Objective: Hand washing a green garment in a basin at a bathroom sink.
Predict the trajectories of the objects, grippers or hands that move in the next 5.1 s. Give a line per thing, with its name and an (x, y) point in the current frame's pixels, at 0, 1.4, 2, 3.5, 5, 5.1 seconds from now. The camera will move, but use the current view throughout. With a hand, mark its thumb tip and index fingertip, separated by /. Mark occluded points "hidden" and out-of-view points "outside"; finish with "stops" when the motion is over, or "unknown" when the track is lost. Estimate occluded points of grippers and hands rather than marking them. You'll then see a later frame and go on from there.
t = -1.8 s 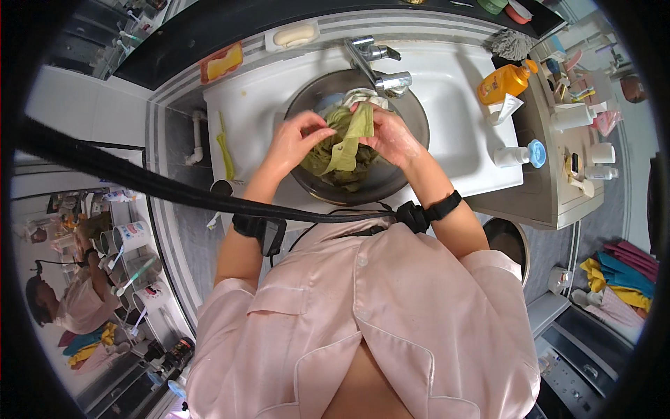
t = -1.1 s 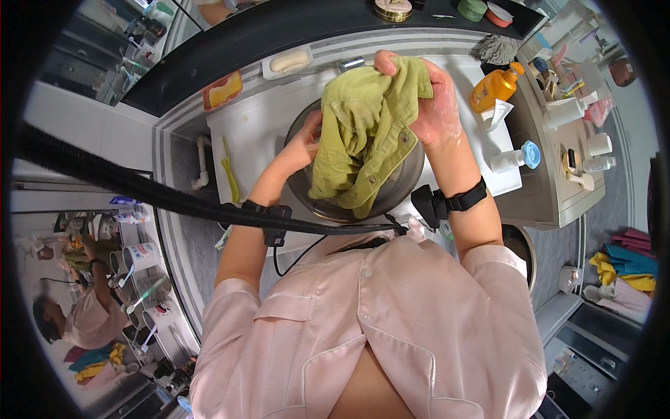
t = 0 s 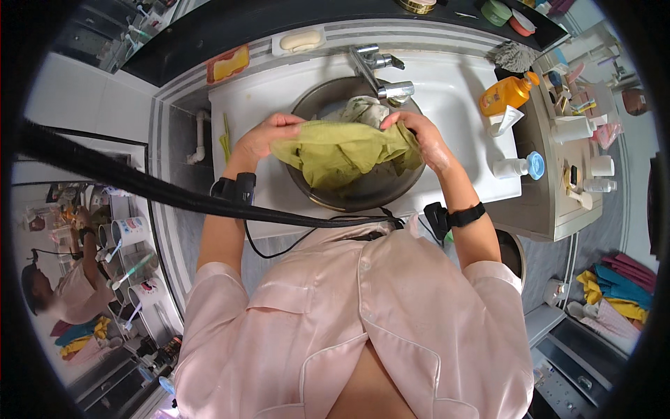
green garment: (343, 150) (368, 151) (342, 150) (356, 160) (366, 161) (360, 161)
left hand: (299, 130)/(309, 128) (337, 175)/(340, 138) (306, 113)/(327, 117) (341, 146)/(338, 126) (338, 146)/(340, 137) (339, 141)/(345, 136)
right hand: (400, 125)/(386, 126) (403, 114)/(396, 111) (345, 145)/(355, 131) (324, 122)/(332, 122) (326, 136)/(331, 132) (332, 126)/(338, 123)

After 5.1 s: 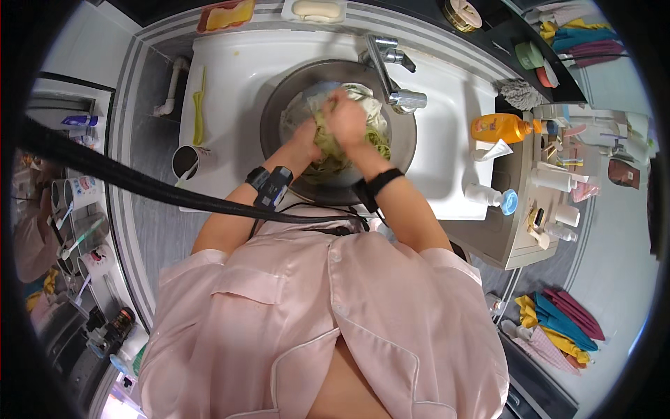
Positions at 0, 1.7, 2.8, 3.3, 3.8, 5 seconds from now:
green garment: (340, 149) (337, 135) (334, 134) (332, 137) (333, 139) (328, 134)
left hand: (323, 122)/(331, 118) (333, 106)/(344, 107) (330, 110)/(342, 114) (323, 110)/(336, 113) (319, 108)/(330, 112) (310, 101)/(314, 102)
right hand: (322, 106)/(329, 104) (330, 89)/(337, 89) (331, 83)/(338, 84) (320, 92)/(327, 92) (323, 93)/(329, 95) (355, 82)/(362, 96)

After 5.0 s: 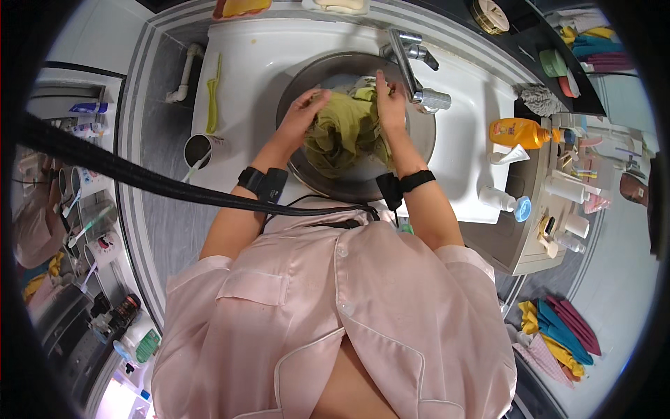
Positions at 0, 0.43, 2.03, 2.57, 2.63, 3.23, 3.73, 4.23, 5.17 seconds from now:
green garment: (343, 128) (350, 138) (341, 139) (340, 136) (346, 135) (337, 132) (334, 126) (361, 127) (369, 133)
left hand: (326, 94)/(329, 94) (334, 93)/(349, 95) (322, 95)/(335, 98) (332, 84)/(347, 91) (347, 82)/(361, 91) (325, 81)/(347, 90) (323, 98)/(324, 96) (301, 86)/(311, 88) (318, 88)/(326, 88)
right hand: (373, 75)/(379, 90) (330, 92)/(338, 96) (319, 83)/(329, 89) (321, 79)/(328, 87) (340, 71)/(345, 80) (328, 70)/(337, 81) (344, 86)/(355, 92) (282, 114)/(295, 104) (301, 107)/(310, 114)

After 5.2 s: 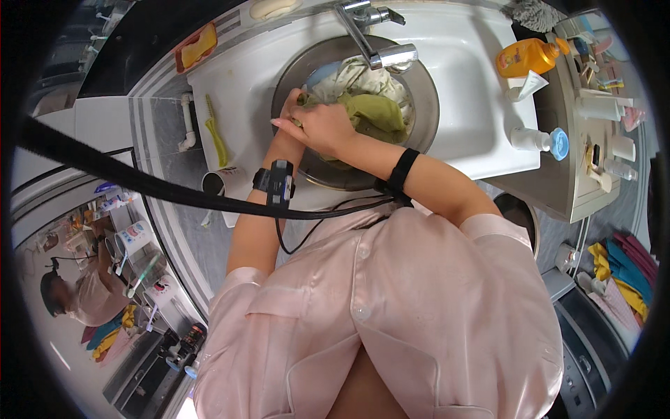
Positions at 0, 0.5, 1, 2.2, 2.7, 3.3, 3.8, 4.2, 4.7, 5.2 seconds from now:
green garment: (366, 117) (371, 120) (371, 119) (344, 99) (314, 114) (333, 130) (346, 134) (330, 112) (346, 128) (352, 118)
left hand: (302, 93)/(310, 89) (314, 112)/(322, 105) (314, 104)/(326, 98) (293, 89)/(280, 79) (264, 64)/(268, 52) (337, 154)/(342, 139) (329, 173)/(332, 169) (272, 110)/(275, 88) (311, 97)/(322, 86) (310, 90)/(324, 81)
right hand: (282, 121)/(299, 122) (299, 135)/(310, 133) (305, 127)/(315, 130) (406, 71)/(407, 43) (362, 170)/(349, 147) (332, 68)/(318, 92) (356, 97)/(357, 83) (397, 68)/(387, 61) (312, 133)/(314, 120) (304, 115)/(313, 110)

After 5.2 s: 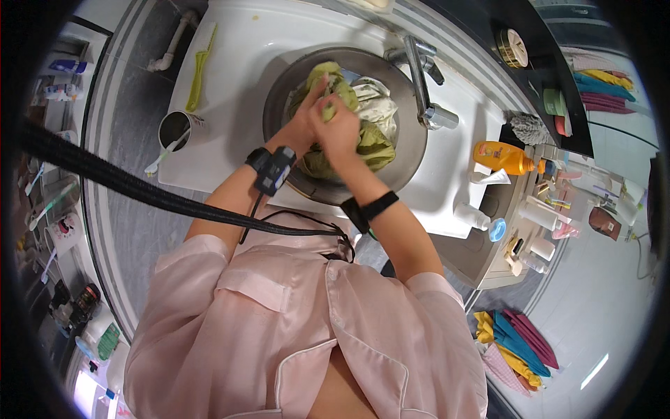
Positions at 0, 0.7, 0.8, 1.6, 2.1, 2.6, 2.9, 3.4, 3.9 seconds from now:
left hand: (326, 86)/(341, 86) (328, 95)/(344, 94) (326, 102)/(341, 102) (326, 105)/(343, 106) (325, 109)/(340, 109) (327, 108)/(342, 110) (312, 109)/(325, 110) unknown
right hand: (315, 107)/(324, 107) (311, 116)/(320, 114) (331, 99)/(339, 98) (330, 113)/(338, 114) (334, 106)/(341, 108) (346, 97)/(350, 100) (293, 129)/(301, 125) (285, 128)/(293, 121) (287, 127)/(293, 124)

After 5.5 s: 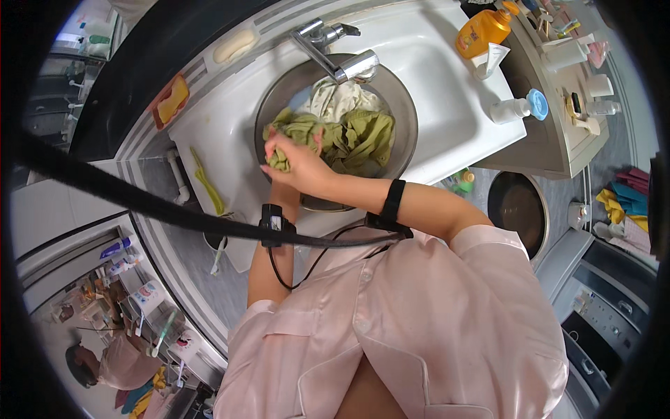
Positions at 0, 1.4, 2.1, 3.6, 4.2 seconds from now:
left hand: (277, 145)/(298, 126) (292, 133)/(307, 125) (291, 134)/(310, 126) (290, 135)/(308, 125) (295, 133)/(312, 127)
right hand: (266, 168)/(271, 154) (297, 121)/(299, 117) (302, 127)/(307, 122) (296, 122)/(298, 120) (305, 113)/(308, 114)

